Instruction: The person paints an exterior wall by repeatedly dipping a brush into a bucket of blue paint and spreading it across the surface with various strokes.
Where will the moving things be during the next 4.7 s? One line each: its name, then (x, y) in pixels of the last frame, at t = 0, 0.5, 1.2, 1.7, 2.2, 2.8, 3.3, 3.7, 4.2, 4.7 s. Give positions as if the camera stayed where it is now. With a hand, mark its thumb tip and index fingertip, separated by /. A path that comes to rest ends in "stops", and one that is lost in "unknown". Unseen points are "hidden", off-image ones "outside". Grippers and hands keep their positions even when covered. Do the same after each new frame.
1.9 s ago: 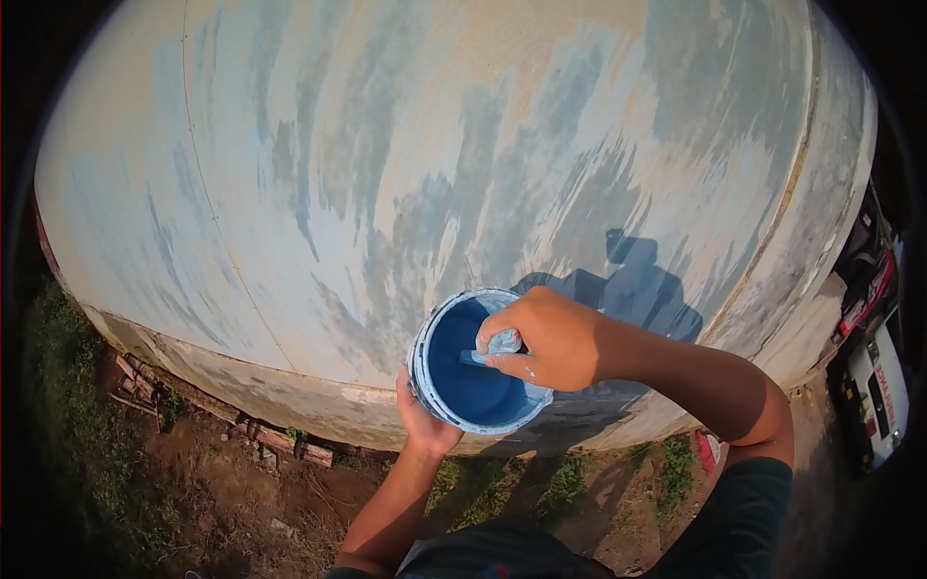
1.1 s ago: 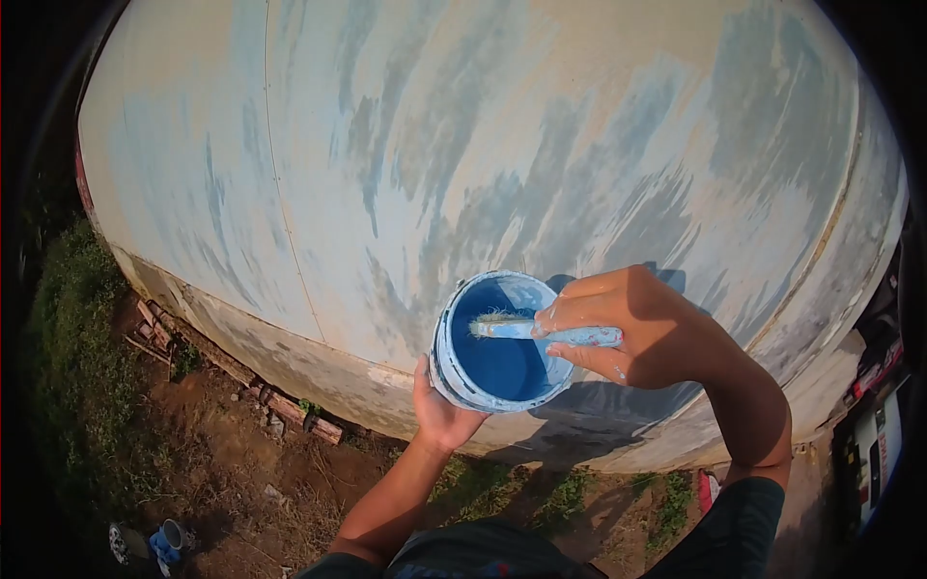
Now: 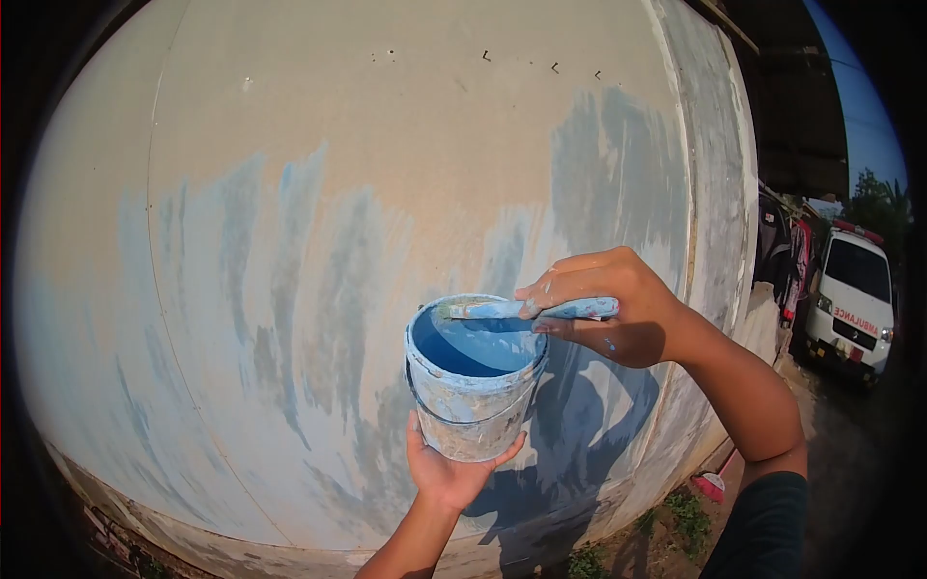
paint-stained plastic bucket: (474, 376) (503, 334) (503, 337) (503, 340) (500, 345) stops
blue-handled paintbrush: (521, 310) (548, 98) (544, 75) (598, 69) (580, 81) (546, 67) (607, 126) (583, 97) (573, 85) (583, 98)
left hand: (415, 408)/(470, 379) (451, 371)/(497, 340) unknown
right hand: (542, 334)/(531, 314) (550, 108)/(550, 95) (542, 70)/(542, 71) (595, 73)/(599, 74) (583, 73)/(585, 74) (544, 65)/(554, 69) (611, 130)/(610, 124) (582, 105)/(581, 96) (572, 96)/(570, 88) (587, 106)/(580, 99)

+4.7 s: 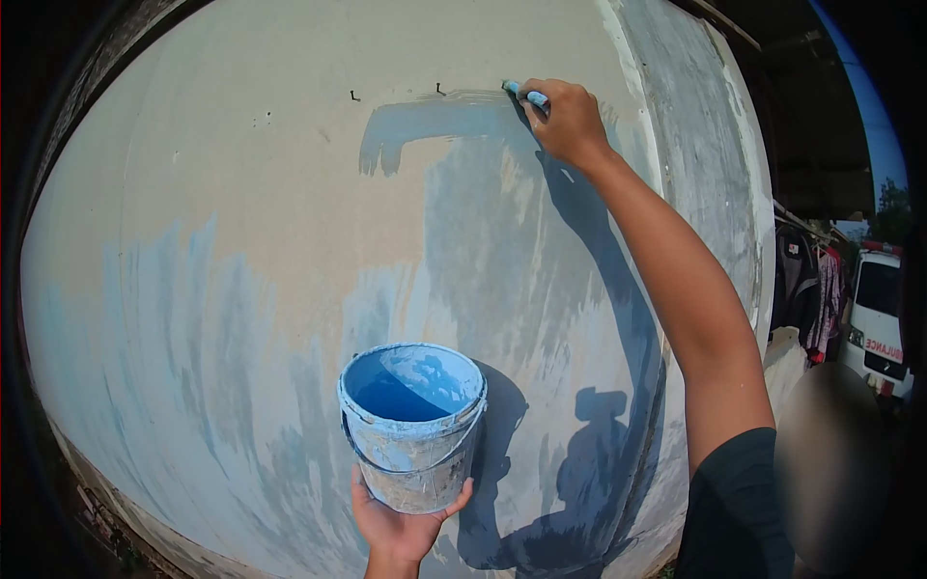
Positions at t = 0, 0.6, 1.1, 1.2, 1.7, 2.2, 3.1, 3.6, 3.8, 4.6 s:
paint-stained plastic bucket: (413, 427) (411, 426) (403, 426) (403, 425) (386, 414) (390, 414) (382, 409) (392, 417) (396, 431) (398, 432)
blue-handled paintbrush: (524, 94) (534, 70) (467, 154) (499, 97) (477, 210) (495, 286) (491, 264) (449, 245) (425, 355) (396, 372)
left hand: (359, 467)/(409, 436) (350, 468)/(404, 435) (351, 470)/(402, 436) (351, 474)/(401, 438) (342, 464)/(383, 424) (347, 467)/(386, 426) (326, 452)/(375, 419) (318, 447)/(365, 425) stops
right hand: (531, 104)/(521, 95) (533, 67)/(528, 59) (463, 152)/(461, 148) (496, 105)/(491, 99) (474, 214)/(478, 206) (504, 292)/(505, 286) (498, 269)/(493, 265) (460, 234)/(455, 234) (433, 362)/(425, 360) (403, 385)/(393, 373)

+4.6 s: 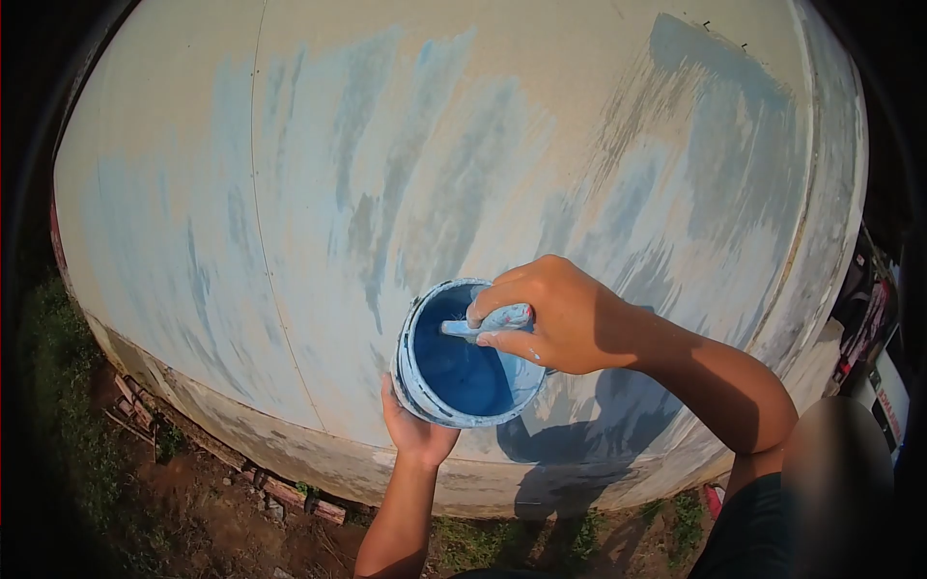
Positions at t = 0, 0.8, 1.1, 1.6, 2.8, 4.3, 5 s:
paint-stained plastic bucket: (468, 353) (455, 336) (467, 321) (487, 247) (469, 253) (469, 275) (481, 282)
blue-handled paintbrush: (484, 323) (487, 308) (518, 267) (574, 85) (571, 21) (580, 179) (585, 221)
left hand: (386, 371)/(431, 341) (389, 371)/(442, 342) (389, 358)/(447, 329) (407, 285)/(472, 252) (407, 295)/(464, 263) (386, 311)/(450, 285) (393, 313)/(458, 291)
right hand: (491, 342)/(480, 322) (497, 329)/(488, 313) (522, 283)/(515, 261) (576, 104)/(565, 81) (578, 44)/(575, 35) (590, 205)/(579, 187) (597, 232)/(589, 217)

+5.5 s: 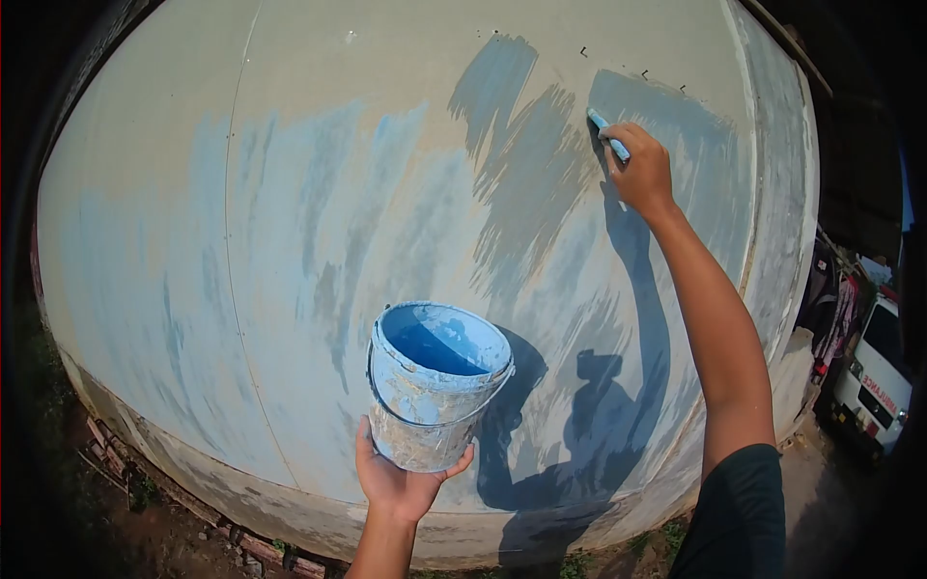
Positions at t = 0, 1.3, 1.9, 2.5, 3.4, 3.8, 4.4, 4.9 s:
paint-stained plastic bucket: hidden hidden hidden hidden (404, 384) (408, 381) (383, 458) (390, 485)
blue-handled paintbrush: (608, 135) (598, 123) (559, 136) (516, 210) (538, 139) (496, 253) (424, 429) (431, 472)
right hand: (607, 150)/(603, 134) (599, 126)/(591, 122) (560, 152)/(550, 140) (521, 217)/(511, 208) (543, 154)/(538, 147) (502, 268)/(494, 252) (446, 441)/(422, 431) (449, 479)/(425, 474)

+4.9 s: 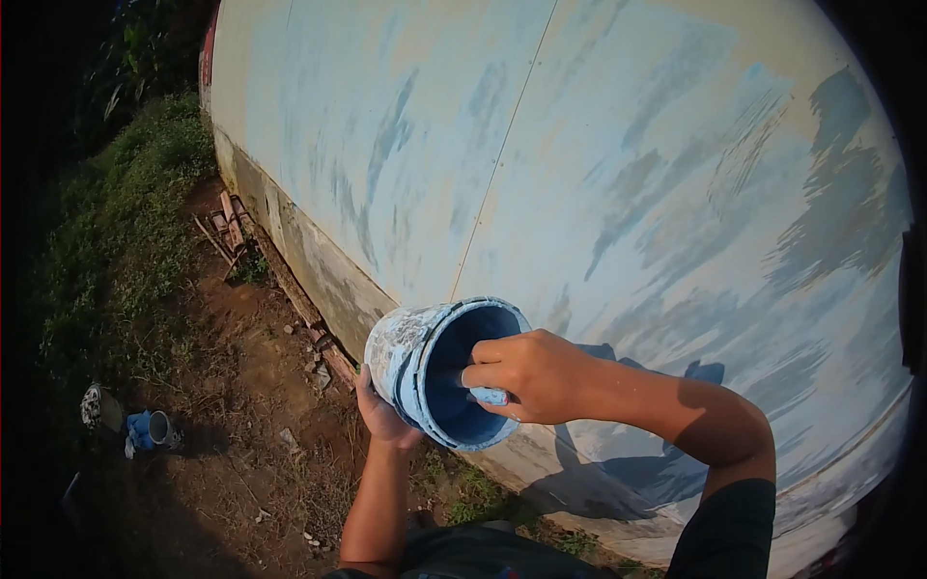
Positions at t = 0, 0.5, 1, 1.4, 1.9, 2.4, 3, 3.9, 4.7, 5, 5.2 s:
paint-stained plastic bucket: (445, 372) (462, 347) (477, 347) (476, 337) (482, 333) (531, 275) (529, 192) (520, 74) hidden hidden hidden
blue-handled paintbrush: (478, 388) (531, 312) (529, 327) (522, 313) (542, 291) (626, 236) (672, 136) outside outside (579, 17) outside
left hand: (359, 362)/(402, 332) (378, 353)/(421, 325) (391, 350)/(439, 326) (393, 346)/(443, 324) (401, 347)/(453, 327) (450, 288)/(509, 278) unknown
right hand: (489, 404)/(470, 386) (537, 335)/(525, 309) (533, 354)/(522, 333) (528, 334)/(523, 309) (541, 310)/(536, 284) (628, 262)/(619, 233) (680, 159)/(674, 136) outside outside (582, 30)/(577, 18) outside

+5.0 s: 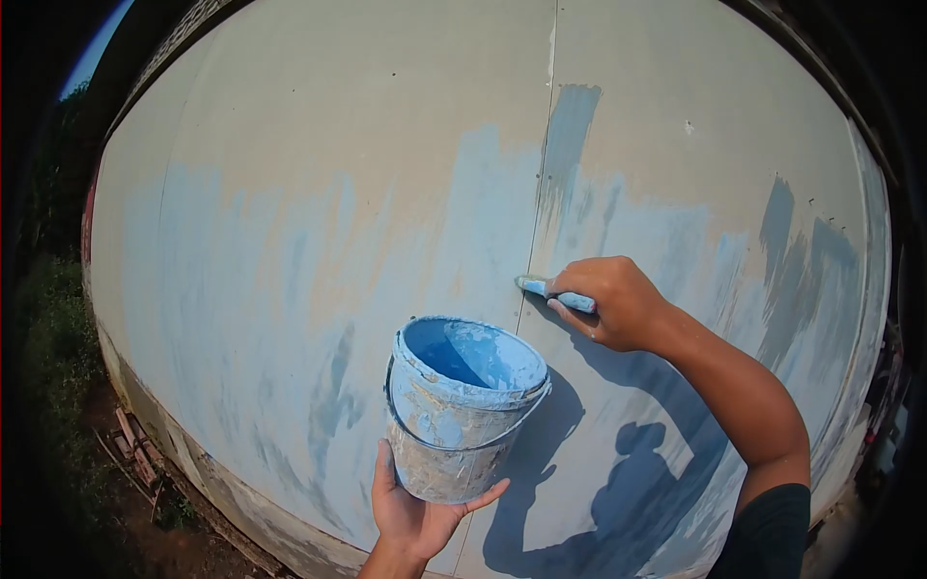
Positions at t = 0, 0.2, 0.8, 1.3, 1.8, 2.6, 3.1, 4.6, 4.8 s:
blue-handled paintbrush: (555, 292) (582, 168) (600, 151) (578, 177) (591, 194) (602, 248) (600, 209) (652, 100) (641, 108)
right hand: (560, 311)/(554, 295) (580, 161)/(586, 158) (602, 139)/(609, 147) (579, 193)/(579, 183) (591, 208)/(589, 198) (596, 260)/(598, 241) (605, 235)/(595, 221) (647, 86)/(658, 89) (638, 116)/(637, 101)

